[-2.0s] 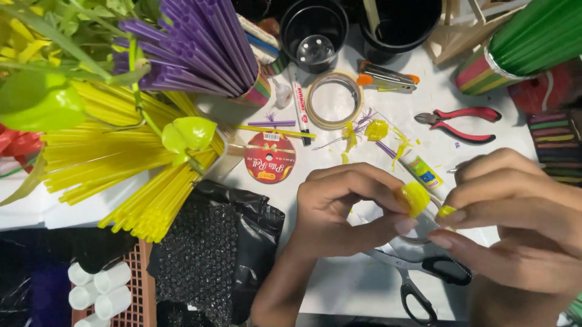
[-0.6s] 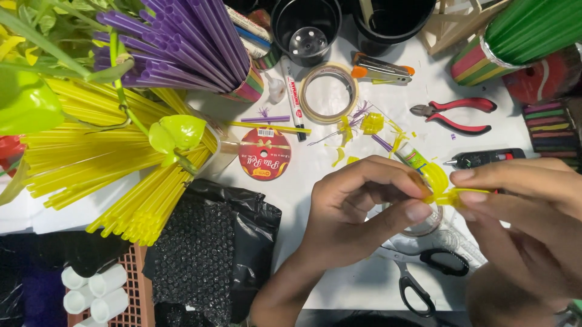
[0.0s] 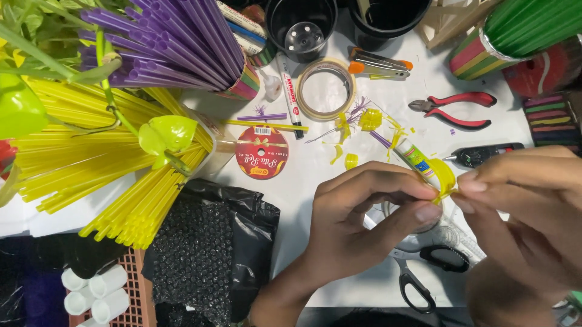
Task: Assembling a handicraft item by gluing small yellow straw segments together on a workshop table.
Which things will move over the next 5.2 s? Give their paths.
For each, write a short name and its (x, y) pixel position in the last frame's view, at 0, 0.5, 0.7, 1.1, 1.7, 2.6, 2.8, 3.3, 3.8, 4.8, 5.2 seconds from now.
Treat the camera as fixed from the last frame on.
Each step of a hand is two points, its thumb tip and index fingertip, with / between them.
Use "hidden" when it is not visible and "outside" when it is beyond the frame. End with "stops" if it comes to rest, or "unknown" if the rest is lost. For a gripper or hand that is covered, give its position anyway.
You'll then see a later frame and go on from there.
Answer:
yellow straw petal: (443, 177) (441, 177) (442, 177) (441, 176) (441, 173) (442, 169) (441, 168) (442, 167) (439, 166) stops
yellow straw petal: (457, 191) hidden hidden hidden hidden (479, 193) stops
left hand: (433, 210)/(425, 191) (431, 207)/(426, 190) (432, 208)/(427, 189) (429, 207)/(427, 187) (429, 200)/(424, 185) (427, 197)/(428, 182) (426, 197)/(427, 183) (426, 195)/(412, 169) (423, 193)/(412, 166) (426, 196)/(411, 172) (422, 195)/(408, 169)
right hand: (464, 196)/(470, 184) (457, 193)/(461, 183) (459, 192)/(458, 181) (452, 192)/(453, 178) (455, 182)/(449, 172) (454, 190)/(449, 175) (451, 189)/(447, 175) (446, 184)/(453, 172) (453, 188)/(450, 173) (449, 182)/(452, 171) (449, 188)/(442, 170)

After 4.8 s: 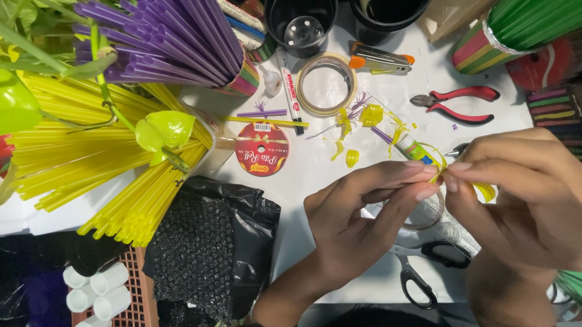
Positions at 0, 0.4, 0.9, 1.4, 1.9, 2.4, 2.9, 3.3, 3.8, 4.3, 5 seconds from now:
yellow straw petal: (438, 162) (437, 163) (438, 164) (438, 163) (440, 162) (440, 163) (438, 165) (432, 166) (425, 156) (425, 149) (426, 150)
yellow straw petal: (483, 190) (478, 191) (476, 194) (482, 192) (477, 194) (482, 193) (474, 195) (481, 184) (474, 174) (469, 174) (469, 172)
left hand: (426, 192)/(411, 167) (422, 191)/(408, 165) (423, 191)/(411, 164) (425, 194)/(408, 165) (429, 196)/(415, 169) (425, 196)/(414, 168) (428, 194)/(415, 171) (422, 189)/(412, 172) (415, 179)/(408, 157) (412, 176)/(404, 155) (418, 180)/(406, 157)
right hand: (450, 178)/(453, 167) (449, 184)/(442, 166) (451, 188)/(446, 171) (450, 173)/(463, 167) (448, 179)/(454, 171) (453, 178)/(457, 170) (446, 180)/(457, 169) (448, 170)/(459, 166) (433, 156)/(451, 155) (427, 156)/(445, 154) (436, 147)/(455, 149)

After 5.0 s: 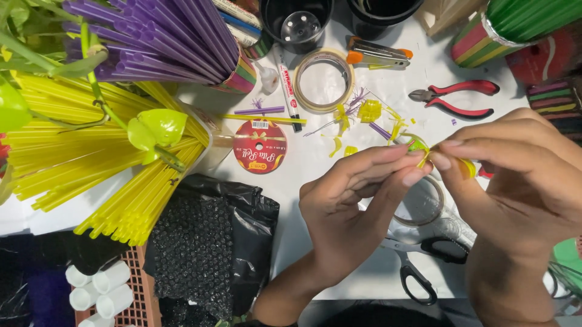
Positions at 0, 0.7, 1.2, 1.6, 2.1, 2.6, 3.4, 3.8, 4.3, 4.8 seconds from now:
yellow straw petal: (421, 145) (419, 148) (417, 149) (419, 153) (422, 153) (421, 152) (414, 156) (410, 153) (410, 148) (409, 146)
yellow straw petal: (466, 167) (461, 171) (458, 175) (459, 176) (471, 181) (468, 179) (463, 181) (463, 173) (457, 167) (447, 167)
right hand: (432, 142)/(451, 144) (427, 143)/(451, 147) (427, 149)/(444, 148) (435, 155)/(440, 151) (445, 161)/(457, 154) (438, 166)/(466, 152) (450, 164)/(461, 166) (441, 158)/(460, 158) (438, 154)/(467, 156) (426, 160)/(457, 145)

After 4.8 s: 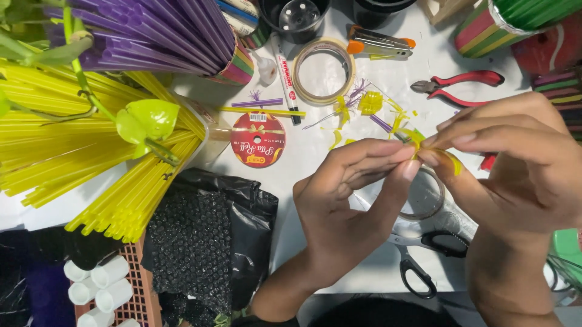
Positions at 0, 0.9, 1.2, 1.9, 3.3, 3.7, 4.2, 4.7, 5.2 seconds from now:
yellow straw petal: (412, 139) (424, 147) (424, 141) (422, 139) (419, 135) (416, 128) (423, 144) (446, 150) (435, 148)
yellow straw petal: (451, 161) (461, 165) (460, 168) (460, 153) (467, 162) (473, 156) (476, 170) (490, 190) (480, 194)
left hand: (413, 167)/(396, 147) (421, 173)/(408, 148) (422, 173)/(408, 149) (417, 168)/(407, 144) (416, 164)/(402, 149) (405, 158)/(397, 139) (401, 176)/(401, 168) (420, 185)/(419, 171) (423, 186)/(419, 167)
right hand: (428, 153)/(462, 138) (428, 148)/(449, 141) (430, 150)/(448, 141) (433, 147)/(442, 131) (433, 153)/(440, 141) (439, 141)/(443, 136) (448, 170)/(450, 161) (459, 176)/(445, 170) (450, 186)/(450, 161)

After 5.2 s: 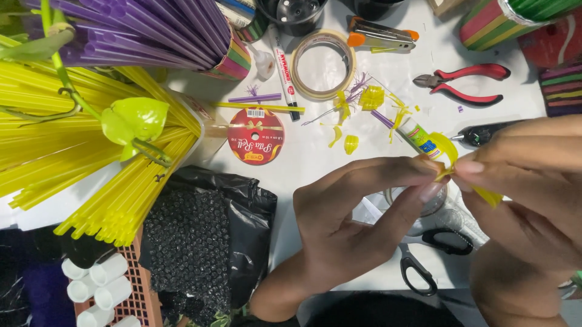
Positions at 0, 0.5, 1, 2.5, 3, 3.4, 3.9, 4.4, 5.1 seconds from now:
yellow straw petal: (444, 149) (433, 147) (436, 158) (425, 134) (429, 135) (425, 141) (426, 138) (428, 138) (433, 136)
yellow straw petal: (487, 194) (483, 185) (483, 181) (469, 163) (471, 155) (474, 153) (477, 160) stops
left hand: (430, 189)/(426, 169) (428, 183)/(426, 167) (423, 176)/(420, 167) (412, 164)/(413, 157) (415, 170)/(420, 162) (416, 177)/(423, 166) (422, 177)/(422, 165) (417, 177)/(418, 162) (422, 176)/(420, 159)
right hand: (456, 186)/(456, 160) (455, 166)/(454, 152) (450, 157)/(449, 146) (434, 149)/(448, 137) (439, 146)/(454, 137) (446, 139)/(450, 140) (445, 145)/(454, 140) (443, 150)/(451, 145) (447, 149)/(456, 149)

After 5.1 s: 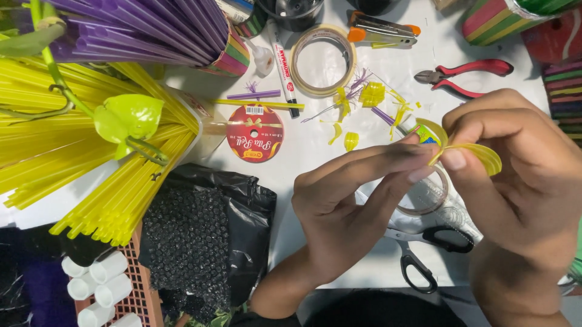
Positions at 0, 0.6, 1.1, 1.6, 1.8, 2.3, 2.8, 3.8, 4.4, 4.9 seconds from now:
yellow straw petal: (435, 133) (434, 131) (416, 120) (303, 108) (310, 108) (345, 107) (436, 131) (432, 132) (414, 180) (413, 163)
yellow straw petal: (483, 158) (485, 159) (496, 163) (351, 131) (351, 130) (352, 129) (354, 128) (354, 128) (354, 128) hidden
yellow straw petal: (351, 141) (351, 141) (351, 141) (351, 141) (365, 143) (412, 150) (491, 161) (444, 166) (457, 146) (454, 191)
left hand: (423, 174)/(421, 157) (421, 173)/(424, 159) (383, 149)/(398, 144) (283, 135)/(282, 120) (294, 145)/(295, 119) (331, 142)/(331, 126) (411, 167)/(408, 152) (406, 165)/(408, 150) (410, 166)/(423, 151) (401, 171)/(412, 151)
right hand: (448, 146)/(458, 146) (446, 146)/(456, 146) (460, 151)/(465, 149) (364, 134)/(357, 135) (377, 143)/(365, 125) (362, 149)/(350, 133) (462, 164)/(491, 145) (450, 174)/(447, 164) (451, 170)/(505, 132) (474, 185)/(457, 185)

